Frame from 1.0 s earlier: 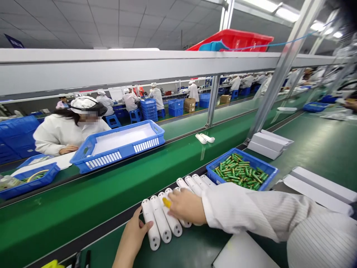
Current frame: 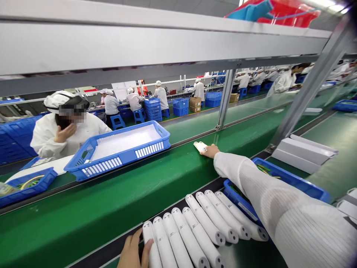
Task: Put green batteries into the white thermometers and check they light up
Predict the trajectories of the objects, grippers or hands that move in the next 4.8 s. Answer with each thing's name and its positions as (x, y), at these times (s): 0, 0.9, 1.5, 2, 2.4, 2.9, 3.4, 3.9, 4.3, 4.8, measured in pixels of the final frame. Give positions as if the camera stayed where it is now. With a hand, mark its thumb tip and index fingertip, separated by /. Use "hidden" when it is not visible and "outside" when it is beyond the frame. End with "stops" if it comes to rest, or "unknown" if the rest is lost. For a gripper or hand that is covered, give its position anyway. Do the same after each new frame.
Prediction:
white thermometer: (199, 147) outside hidden hidden hidden hidden hidden hidden hidden hidden
white thermometer: (204, 147) outside outside stops
green battery: hidden hidden hidden (251, 229) hidden outside hidden hidden hidden hidden
left hand: (149, 235)/(142, 228) outside (76, 263)/(84, 252) outside outside outside unknown
right hand: (201, 152)/(205, 150) outside (248, 197)/(247, 189) (240, 212)/(223, 196) unknown

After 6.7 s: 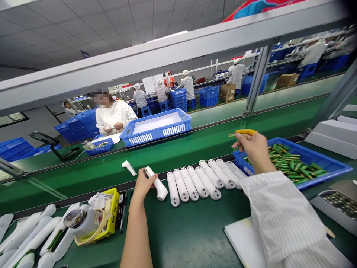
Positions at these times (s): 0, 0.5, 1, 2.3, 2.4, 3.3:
white thermometer: (156, 183) (168, 154) (162, 165) (154, 168) (158, 169) (159, 166)
green battery: (233, 136) (186, 160) (178, 165) (170, 182) (175, 181) hidden
green battery: (240, 146) (229, 153) (205, 170) (194, 176) (189, 177) hidden
left hand: (158, 174)/(149, 169) (157, 157)/(160, 157) (166, 161)/(167, 151) (149, 161)/(156, 147) (153, 161)/(159, 150) (162, 162)/(160, 152)
right hand: (235, 133)/(236, 136) (188, 154)/(183, 156) (183, 171)/(184, 174) (193, 160)/(188, 168) (189, 164)/(185, 169) (175, 172)/(170, 167)

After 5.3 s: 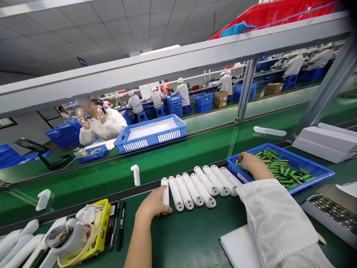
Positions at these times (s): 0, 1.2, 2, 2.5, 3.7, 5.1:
white thermometer: (165, 194) (114, 204) (111, 208) hidden hidden (144, 174)
left hand: (170, 208)/(167, 187) (107, 175)/(120, 166) (110, 177)/(119, 173) (147, 173)/(150, 158) (169, 186)/(157, 155) (149, 180)/(145, 173)
right hand: (243, 161)/(239, 160) (152, 218)/(151, 207) (152, 217)/(144, 200) (169, 177)/(163, 179) (172, 181)/(175, 193) (237, 170)/(236, 166)

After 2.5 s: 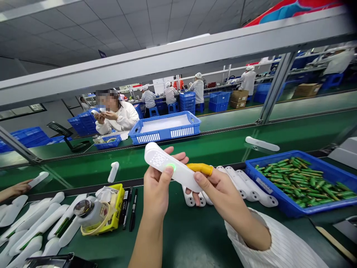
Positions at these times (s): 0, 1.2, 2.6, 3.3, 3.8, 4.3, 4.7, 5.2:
white thermometer: (173, 167) (184, 165) (162, 165) (130, 160) stops
white thermometer: (262, 144) (262, 144) (262, 144) (262, 144) (204, 146) (175, 147) (167, 169) (172, 171)
left hand: (172, 163)/(172, 150) (191, 179)/(179, 147) (161, 172)/(157, 165) (163, 168)/(162, 165) (171, 167)/(171, 164) (174, 158)/(171, 154) (158, 155)/(169, 144) (159, 158)/(171, 145)
right hand: (192, 170)/(183, 171) (194, 174)/(194, 187) (256, 175)/(255, 170) (255, 161)/(257, 161) (211, 155)/(215, 153) (190, 165)/(195, 166) (204, 169)/(201, 185) (195, 176)/(191, 182)

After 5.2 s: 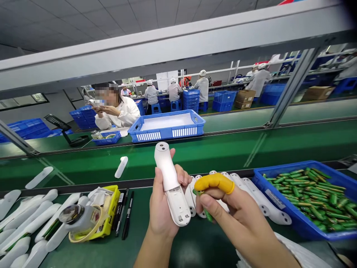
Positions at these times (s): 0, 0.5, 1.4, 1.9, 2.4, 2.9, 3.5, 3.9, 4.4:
white thermometer: (172, 184) (166, 182) (175, 180) (179, 179) (184, 180) (197, 184) (164, 172) (164, 168) (135, 167)
green battery: (198, 193) (180, 199) (188, 194) (197, 189) hidden hidden hidden hidden hidden
green battery: (209, 214) (195, 196) (208, 196) (195, 188) hidden hidden hidden hidden hidden
left hand: (158, 166)/(173, 150) (154, 167)/(167, 154) (168, 171)/(177, 170) (172, 175)/(167, 159) (177, 178)/(176, 164) (184, 187)/(185, 160) (161, 174)/(161, 166) (162, 175)/(159, 169) (199, 227)/(195, 212)
right hand: (201, 194)/(196, 200) (188, 208)/(194, 227) (206, 182)/(208, 179) (187, 202)/(186, 181) (195, 192)/(186, 185) (194, 184)/(192, 200) (277, 168)/(284, 176) (264, 183)/(265, 181) (270, 172)/(278, 176)

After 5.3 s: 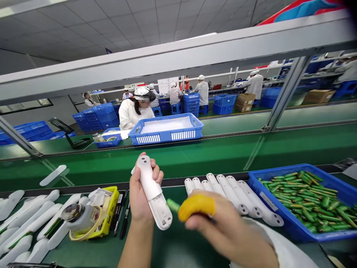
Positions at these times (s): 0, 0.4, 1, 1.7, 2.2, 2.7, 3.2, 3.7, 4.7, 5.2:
white thermometer: (154, 191) (146, 200) (159, 195) (161, 194) (167, 193) (165, 180) (168, 182) (183, 180) (155, 170) (146, 166)
green battery: (173, 205) (166, 216) (180, 207) (183, 203) hidden hidden hidden hidden hidden hidden
green battery: hidden (175, 218) (195, 203) (194, 198) (183, 200) hidden hidden hidden hidden hidden
left hand: (141, 166)/(145, 156) (136, 172)/(142, 161) (145, 170)/(148, 157) (145, 170)/(147, 157) (150, 170)/(144, 159) (141, 172)/(141, 155) (168, 188)/(168, 167) (185, 191)/(178, 159) (158, 173)/(153, 168) (221, 249)/(215, 225)
right hand: (185, 217)/(182, 223) (161, 227)/(168, 220) (193, 188)/(193, 183) (191, 197)/(188, 193) (183, 206)/(175, 192) (184, 195)/(178, 182) (187, 182)/(178, 182) (186, 184)/(188, 200) (263, 184)/(263, 184) (263, 176)/(265, 180)

